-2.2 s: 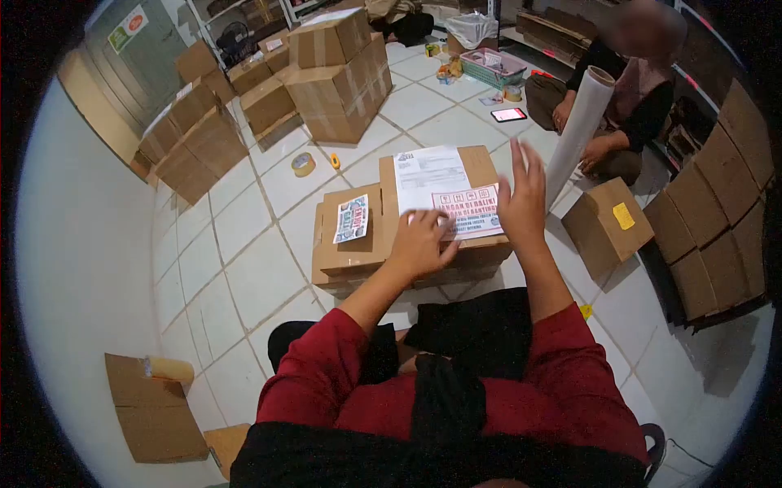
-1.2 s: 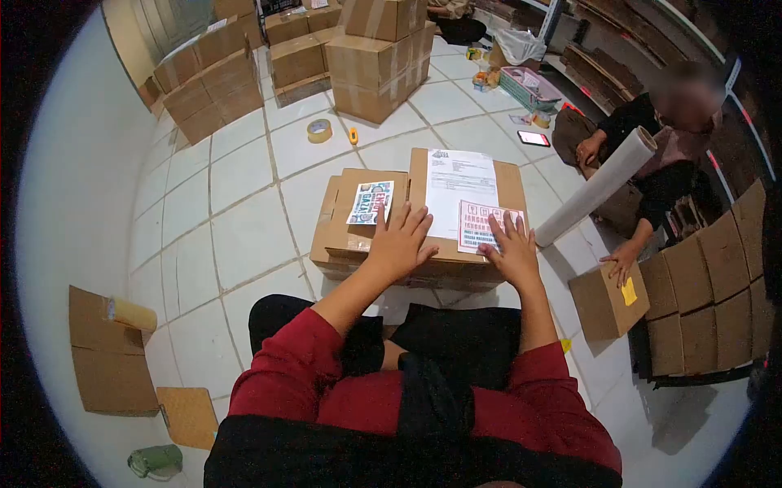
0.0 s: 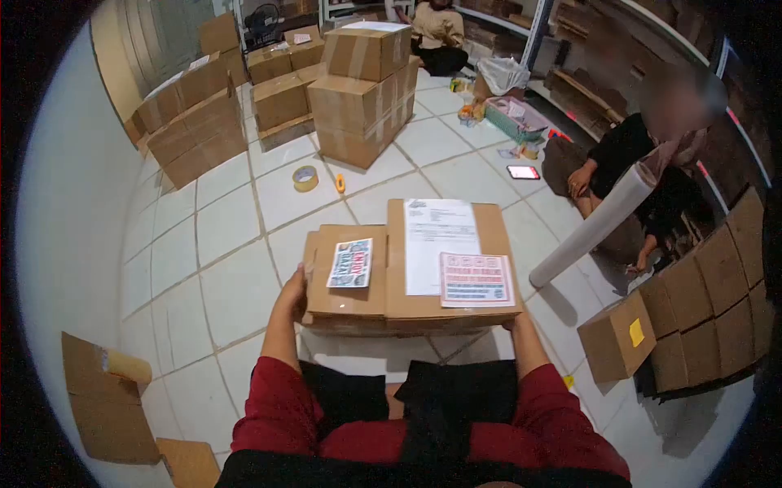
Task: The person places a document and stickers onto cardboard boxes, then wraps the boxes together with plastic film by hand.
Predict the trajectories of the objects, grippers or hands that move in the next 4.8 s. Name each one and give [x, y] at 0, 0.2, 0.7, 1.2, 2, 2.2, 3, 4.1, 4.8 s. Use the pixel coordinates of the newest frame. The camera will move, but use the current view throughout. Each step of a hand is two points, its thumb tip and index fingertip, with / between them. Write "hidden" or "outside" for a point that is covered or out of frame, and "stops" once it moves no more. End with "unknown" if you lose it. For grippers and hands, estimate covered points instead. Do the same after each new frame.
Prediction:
red and white warning sticker: [477, 281] [463, 263] stops
bundle of labeled cardboard boxes: [409, 268] [400, 262] [396, 260] stops
roll of plastic stretch film: [595, 231] [595, 231] [597, 230] [660, 250] [399, 457] [407, 455] [411, 456] [414, 456] [418, 457]
left hand: [300, 263]/[315, 274] [295, 265]/[310, 269] [288, 265]/[300, 267] [254, 297]/[247, 279] [325, 476]/[321, 441] [327, 474]/[328, 437] [322, 451]/[321, 444] [308, 450]/[308, 436] [294, 441]/[293, 437]
right hand: [501, 278]/[487, 276] [503, 255]/[479, 258] [597, 216]/[626, 228] [639, 280]/[658, 249] [449, 461]/[442, 439] [441, 450]/[437, 437] [432, 462]/[438, 457] [385, 457]/[387, 449] [376, 456]/[378, 449]

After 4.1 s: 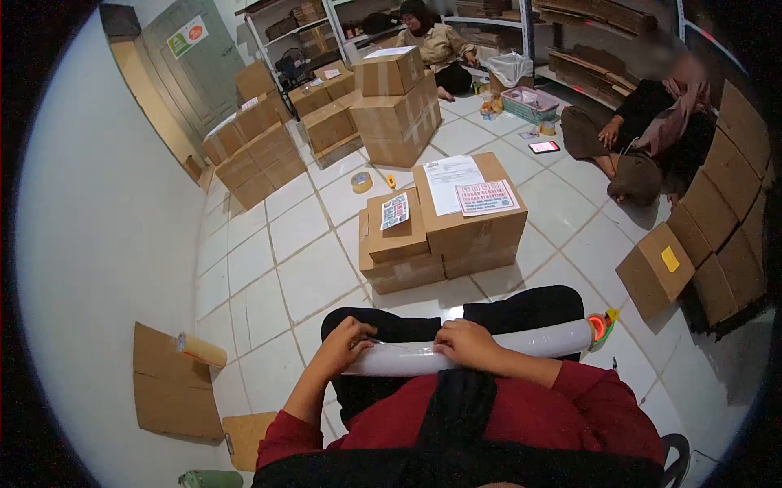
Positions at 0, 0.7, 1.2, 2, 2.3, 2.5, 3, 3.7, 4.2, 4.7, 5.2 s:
roll of plastic stretch film: [464, 354] [468, 353] [468, 349] [448, 343] [445, 352] [439, 353] [460, 172] [456, 356] stops
left hand: [371, 345]/[372, 330] [360, 336]/[360, 333] [358, 319]/[357, 321] [365, 299]/[363, 300] [359, 314]/[359, 314] [356, 323]/[356, 323] [430, 326]/[383, 271] [381, 383]/[405, 350] [392, 382]/[413, 345] [513, 358]/[515, 346] [463, 344]/[455, 336]
right hand: [438, 349]/[439, 344] [429, 343]/[431, 340] [470, 340]/[467, 332] [494, 323]/[498, 318] [446, 353]/[437, 305] [411, 375]/[393, 328] [442, 189]/[482, 119] [537, 360]/[531, 353] [546, 313]/[543, 304] [573, 335]/[576, 335] [570, 308]/[569, 309]

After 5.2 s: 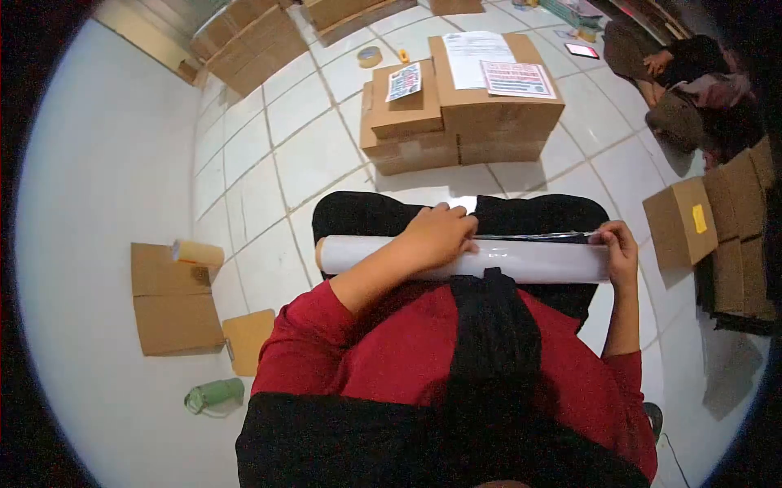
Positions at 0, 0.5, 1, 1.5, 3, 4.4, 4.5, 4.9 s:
roll of plastic stretch film: [467, 259] [455, 257] [451, 256] [458, 257] [449, 256] [446, 168] [445, 167] [440, 175]
left hand: [476, 247]/[467, 235] [442, 240]/[444, 231] [421, 238]/[423, 231] [400, 239]/[401, 233] [349, 231]/[349, 230] [331, 135]/[333, 134] [332, 139]/[335, 137] [331, 143]/[334, 143]
right hand: [604, 232]/[602, 232] [603, 232]/[600, 232] [605, 232]/[602, 232] [604, 232]/[601, 232] [605, 238]/[603, 236] [600, 118]/[597, 118] [597, 118]/[594, 118] [581, 108]/[577, 109]

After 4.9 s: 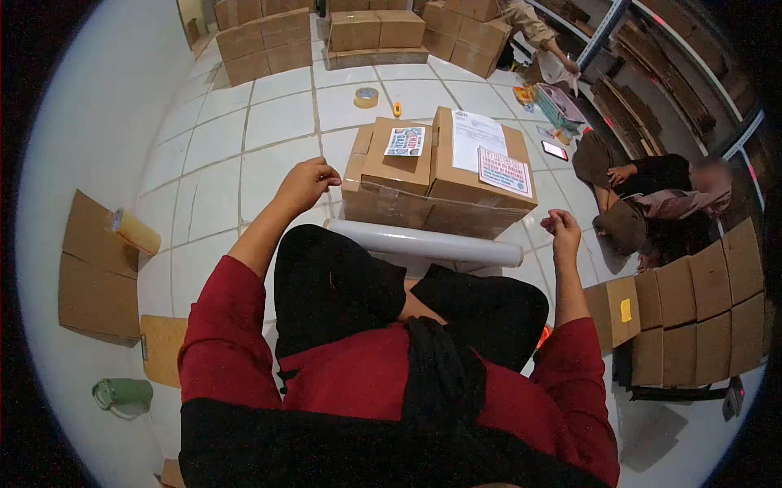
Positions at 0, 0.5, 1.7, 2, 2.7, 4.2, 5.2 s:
roll of plastic stretch film: [424, 243] [422, 236] [419, 222] [432, 223] [457, 225] [442, 184] [430, 176]
left hand: [335, 180]/[336, 180] [336, 169]/[337, 169] [333, 123]/[332, 123] [333, 111]/[332, 111] [331, 81]/[331, 82] [336, 8]/[338, 9] outside
right hand: [554, 213]/[550, 213] [557, 202]/[553, 201] [573, 170]/[569, 168] [581, 162]/[576, 161] [598, 148]/[594, 144] [620, 95]/[615, 93] [636, 65]/[637, 63]

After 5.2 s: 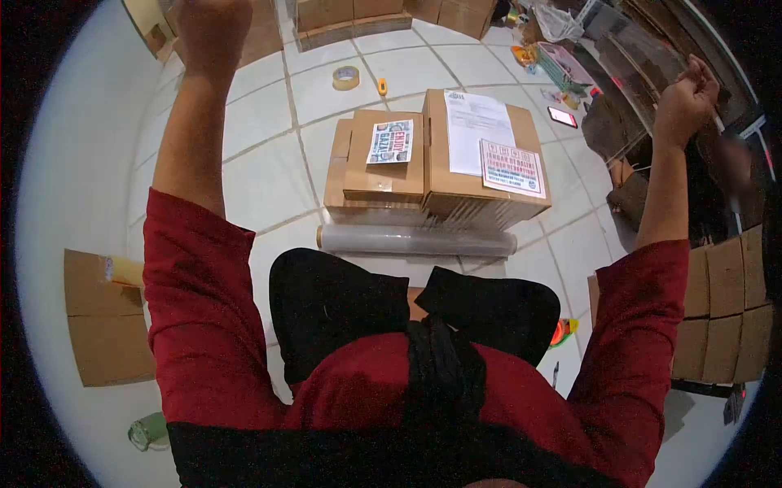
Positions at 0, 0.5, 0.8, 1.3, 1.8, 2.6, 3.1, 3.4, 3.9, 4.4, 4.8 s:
red and white warning sticker: [512, 168] [512, 168] [512, 168] [512, 168] [512, 168] [518, 185] [520, 193] [512, 171] stops
bundle of labeled cardboard boxes: [434, 165] [434, 165] [434, 165] [434, 165] [434, 165] [436, 178] [432, 185] [430, 185] [435, 165] stops
roll of plastic stretch film: [417, 240] [410, 244] [410, 202] [409, 151] [427, 240] stops
right hand: [693, 64]/[691, 59] [696, 42]/[696, 36] unknown

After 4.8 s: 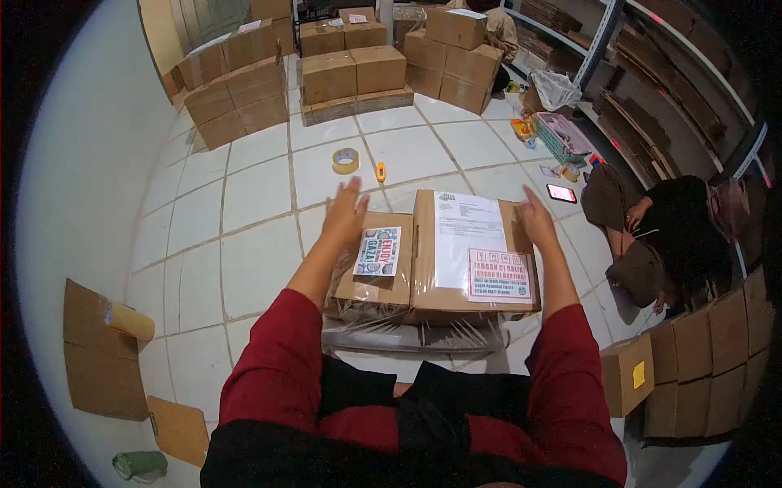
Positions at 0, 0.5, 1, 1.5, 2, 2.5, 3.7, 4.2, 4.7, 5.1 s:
orange and green tape dispenser: hidden hidden hidden hidden hidden hidden [545, 409] [539, 447] [528, 447] [587, 421]
left hand: [364, 198]/[357, 183] [355, 207]/[353, 209] [358, 208]/[353, 211] [357, 208]/[354, 211] [355, 207]/[352, 210] [304, 217]/[301, 212] [445, 405]/[451, 396] [518, 420]/[528, 421] [505, 416]/[505, 413] [573, 413]/[576, 408]
right hand: [525, 205]/[526, 191] [520, 208]/[514, 201] [520, 200]/[527, 208] [523, 221]/[518, 224] [508, 199]/[511, 201] [560, 255]/[566, 243] [549, 408]/[560, 407] [545, 459]/[556, 445] [541, 462]/[536, 459] [580, 432]/[585, 415]

